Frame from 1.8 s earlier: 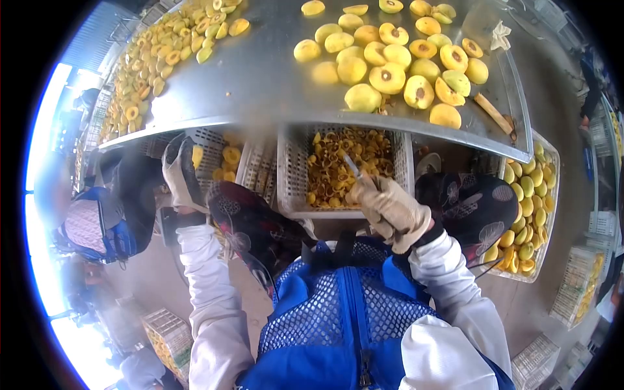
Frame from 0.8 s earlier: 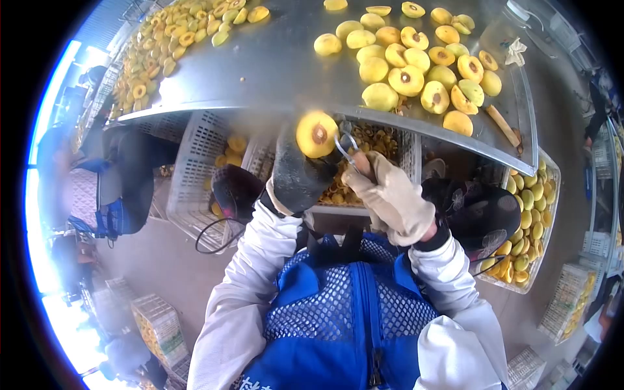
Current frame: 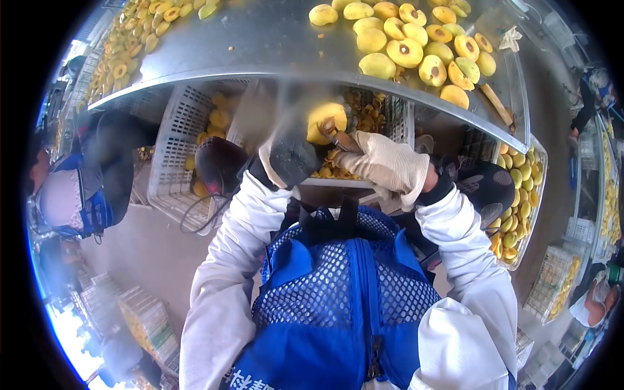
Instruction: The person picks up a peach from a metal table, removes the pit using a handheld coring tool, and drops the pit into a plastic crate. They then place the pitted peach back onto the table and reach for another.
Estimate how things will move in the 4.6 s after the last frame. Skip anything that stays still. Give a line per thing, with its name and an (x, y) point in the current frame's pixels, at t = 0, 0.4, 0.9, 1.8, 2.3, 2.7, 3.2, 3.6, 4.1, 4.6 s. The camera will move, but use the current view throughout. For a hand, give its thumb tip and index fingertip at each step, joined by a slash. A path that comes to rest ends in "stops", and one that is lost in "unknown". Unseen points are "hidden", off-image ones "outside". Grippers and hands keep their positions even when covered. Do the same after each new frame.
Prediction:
metal coring tool with wooden handle: (340, 138) (345, 144) (366, 140) (411, 122) (341, 126) (335, 135) (342, 144) (370, 130) (379, 127) (369, 112)
yellow peach half: (376, 66) (376, 66) (376, 66) (333, 48) (325, 111) (323, 119) (330, 117) hidden hidden hidden
yellow peach half: (323, 15) (323, 15) (323, 15) (323, 15) (323, 15) (323, 15) (323, 15) (323, 15) (321, 15) (319, 79)
left hand: (337, 143)/(335, 99) (340, 136)/(337, 102) (205, 82)/(204, 75) (347, 55)/(345, 37) (350, 135)/(333, 89) (342, 141)/(325, 93) (347, 137)/(337, 91) (203, 94)/(200, 80) (328, 13)/(315, 9) (329, 89)/(317, 58)
right hand: (336, 156)/(351, 156) (350, 164)/(344, 179) (366, 156)/(369, 168) (405, 132)/(399, 148) (336, 142)/(350, 151) (331, 147)/(340, 154) (354, 142)/(339, 163) (374, 143)/(371, 161) (377, 136)/(381, 150) (367, 125)/(367, 140)

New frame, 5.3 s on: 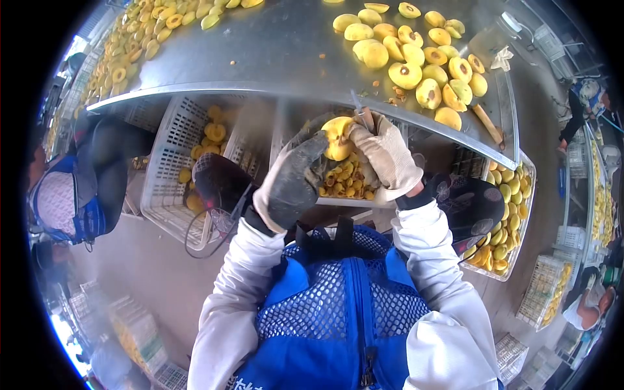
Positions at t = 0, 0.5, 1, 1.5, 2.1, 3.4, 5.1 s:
metal coring tool with wooden handle: (363, 113) (335, 154) (335, 167) (342, 185) (347, 177) (384, 140) (355, 170)
yellow peach half: (337, 137) (317, 150) (319, 157) (330, 174) (325, 154) hidden hidden
yellow peach half: (372, 55) (372, 55) (372, 55) (372, 55) (372, 55) (333, 74) hidden
left hand: (329, 141)/(334, 115) (336, 161)/(322, 127) (329, 161)/(327, 135) (329, 184)/(342, 158) (341, 157)/(330, 129) (337, 101)/(341, 71) (246, 100)/(245, 90)
right hand: (350, 126)/(348, 126) (332, 172)/(344, 157) (333, 182)/(347, 167) (346, 198)/(355, 181) (361, 175)/(344, 199) (379, 156)/(377, 149) (355, 178)/(354, 172)

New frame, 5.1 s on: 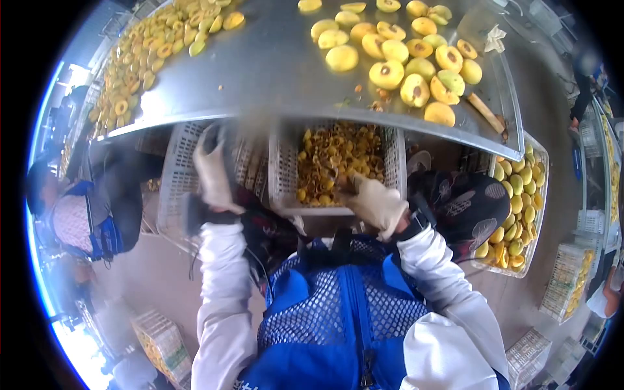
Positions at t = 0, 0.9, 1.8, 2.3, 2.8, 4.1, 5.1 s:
metal coring tool with wooden handle: (341, 181) (372, 166) (316, 163) (316, 178) (320, 183) (366, 155) (313, 166)
yellow peach half: (341, 58) (331, 65) (297, 156) (303, 166) (309, 164) hidden hidden
yellow peach half: (332, 39) (332, 39) (332, 39) (332, 39) (332, 39) (326, 58) (297, 152)
left hand: (227, 128)/(226, 119) (336, 50)/(340, 48) (314, 165)/(307, 140) (315, 179)/(314, 151) (316, 170)/(319, 137) (336, 53)/(336, 48) (314, 165)/(293, 126)
right hand: (340, 191)/(343, 183) (367, 174)/(368, 170) (312, 179)/(327, 173) (313, 196)/(327, 184) (333, 188)/(330, 206) (359, 172)/(363, 178) (305, 183)/(324, 174)

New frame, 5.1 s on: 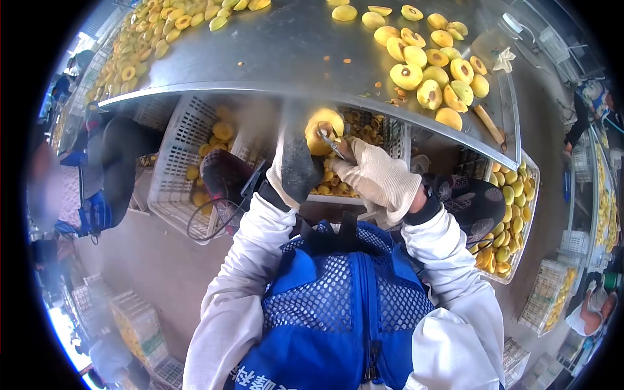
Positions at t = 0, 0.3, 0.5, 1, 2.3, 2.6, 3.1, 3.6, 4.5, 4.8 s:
metal coring tool with wooden handle: (337, 145) (341, 157) (342, 160) (352, 162) (353, 165) (356, 151) (364, 159) (368, 165) (342, 151) (338, 159)
yellow peach half: (324, 131) (328, 140) (333, 148) (342, 147) (339, 146) (274, 130) hidden hidden hidden hidden
yellow peach half: (406, 75) (406, 75) (406, 75) (406, 75) (406, 75) (406, 75) (406, 75) (405, 75) (325, 137) (325, 138)
left hand: (336, 146)/(324, 106) (330, 152)/(331, 120) (313, 154)/(336, 127) (324, 155)/(339, 128) (318, 136)/(338, 127) (272, 123)/(263, 102) (375, 59)/(371, 56) (412, 60)/(405, 54) (339, 144)/(319, 105) (337, 148)/(322, 110)
right hand: (331, 159)/(345, 156) (340, 173)/(351, 160) (343, 181)/(352, 182) (348, 179)/(352, 179) (365, 170)/(354, 189) (356, 165)/(352, 177) (364, 172)/(370, 170) (370, 180)/(374, 174) (338, 163)/(351, 153) (334, 174)/(345, 168)

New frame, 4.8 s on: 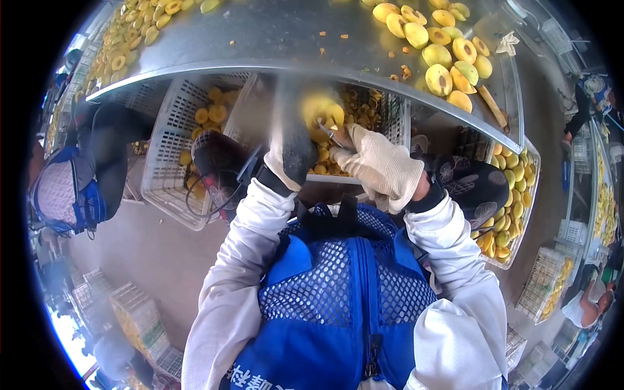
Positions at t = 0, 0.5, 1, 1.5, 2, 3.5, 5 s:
metal coring tool with wooden handle: (336, 136) (341, 152) (341, 144) (353, 142) (421, 135) (318, 137) hidden
yellow peach half: (322, 114) (331, 132) (331, 127) (218, 103) hidden hidden hidden
yellow peach half: (439, 79) (439, 79) (439, 79) (439, 79) (442, 82) (302, 123) (305, 142)
left hand: (335, 124)/(319, 85) (327, 128)/(334, 112) (332, 106)/(340, 106) (216, 90)/(215, 76) (437, 75)/(429, 64) (313, 131)/(302, 98) (309, 132)/(309, 121)
right hand: (333, 151)/(344, 145) (341, 171)/(350, 178) (353, 166)/(343, 179) (358, 158)/(350, 159) (413, 141)/(403, 147) (315, 153)/(326, 147) (325, 157)/(316, 157)

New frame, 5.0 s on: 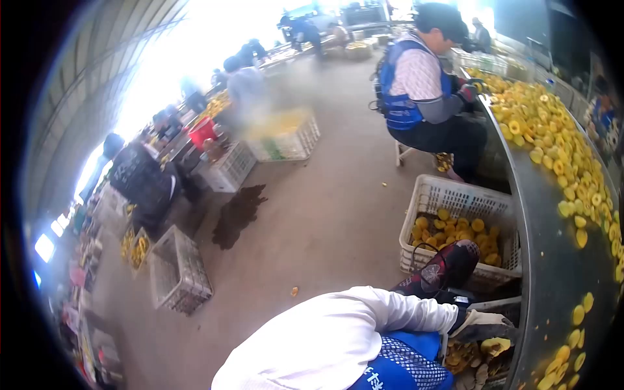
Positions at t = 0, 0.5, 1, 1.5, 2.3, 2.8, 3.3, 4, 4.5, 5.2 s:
yellow peach half: (495, 346) hidden hidden hidden (495, 249) hidden hidden hidden hidden hidden
left hand: (499, 346)/(503, 343) (492, 341)/(498, 337) (490, 338)/(487, 339) (463, 346)/(463, 345) (518, 229)/(527, 220) (573, 297)/(582, 291) (574, 344)/(581, 337) unknown
right hand: (469, 353)/(468, 346) (464, 350)/(464, 344) (462, 350)/(462, 349) (465, 350)/(476, 351) outside unknown

